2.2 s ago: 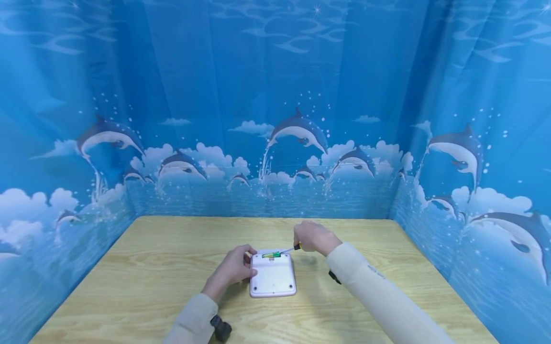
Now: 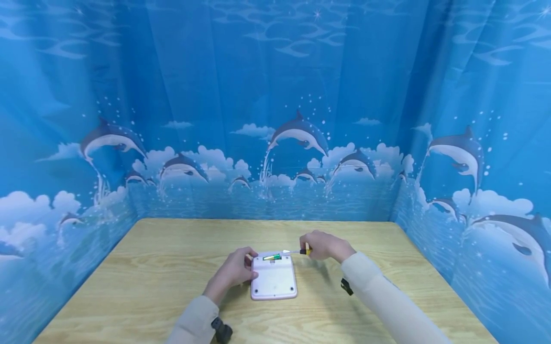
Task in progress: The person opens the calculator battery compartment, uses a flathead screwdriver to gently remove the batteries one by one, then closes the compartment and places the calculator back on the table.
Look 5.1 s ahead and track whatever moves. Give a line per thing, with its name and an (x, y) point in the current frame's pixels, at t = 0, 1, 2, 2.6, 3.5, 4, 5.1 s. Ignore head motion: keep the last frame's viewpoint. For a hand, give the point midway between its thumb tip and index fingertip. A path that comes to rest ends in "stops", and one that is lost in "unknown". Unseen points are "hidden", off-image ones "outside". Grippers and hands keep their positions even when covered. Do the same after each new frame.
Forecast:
yellow-handled flathead screwdriver: (307, 251) (327, 249) (352, 251) (366, 255) (379, 262) (387, 265) hidden
right hand: (307, 256) (325, 253) (347, 253) (361, 255) unknown

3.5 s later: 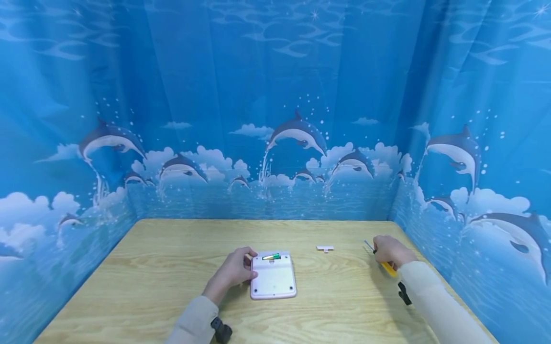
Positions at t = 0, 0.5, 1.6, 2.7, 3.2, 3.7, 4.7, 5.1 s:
yellow-handled flathead screwdriver: (378, 261) (386, 264) hidden hidden (390, 267) (390, 266) (387, 265) (386, 264)

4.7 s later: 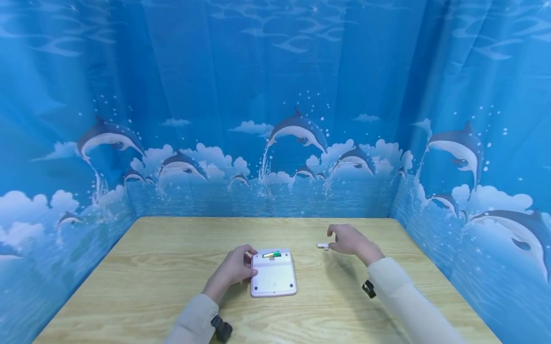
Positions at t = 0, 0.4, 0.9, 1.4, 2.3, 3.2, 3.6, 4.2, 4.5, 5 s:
right hand: (327, 243) (314, 245) (300, 247) (292, 246) (278, 250) (271, 254) stops

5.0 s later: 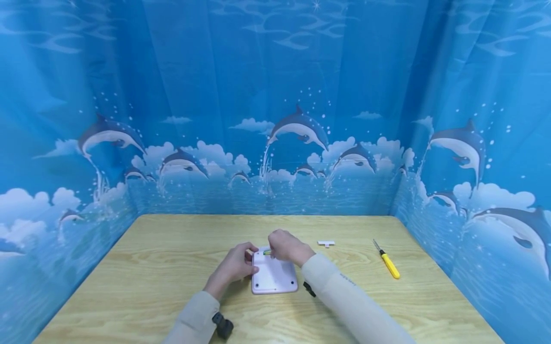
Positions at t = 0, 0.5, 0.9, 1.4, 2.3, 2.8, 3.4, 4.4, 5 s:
green and gold battery: (269, 252) (268, 245) (275, 246) (287, 250) (295, 253) (298, 252) (307, 247) (320, 241) (331, 238)
right hand: (271, 254) (267, 245) (274, 248) (286, 253) (293, 255) (295, 254) (305, 251) (317, 246) (328, 242)

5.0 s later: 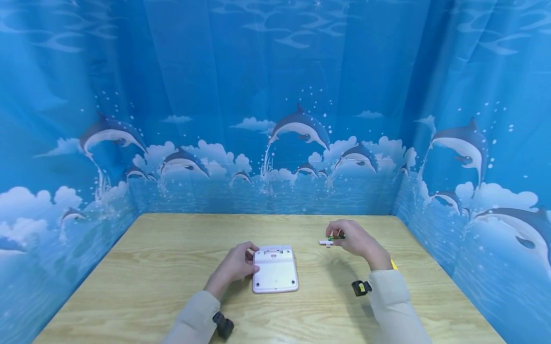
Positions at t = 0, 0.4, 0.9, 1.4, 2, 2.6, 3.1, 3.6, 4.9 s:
green and gold battery: (332, 238) (336, 237) (338, 238) (340, 241) (343, 242) (341, 244) (344, 245) (344, 246) (349, 254)
right hand: (329, 241) (333, 241) (335, 243) (338, 245) (340, 246) (339, 247) (342, 249) (344, 250) (352, 256)

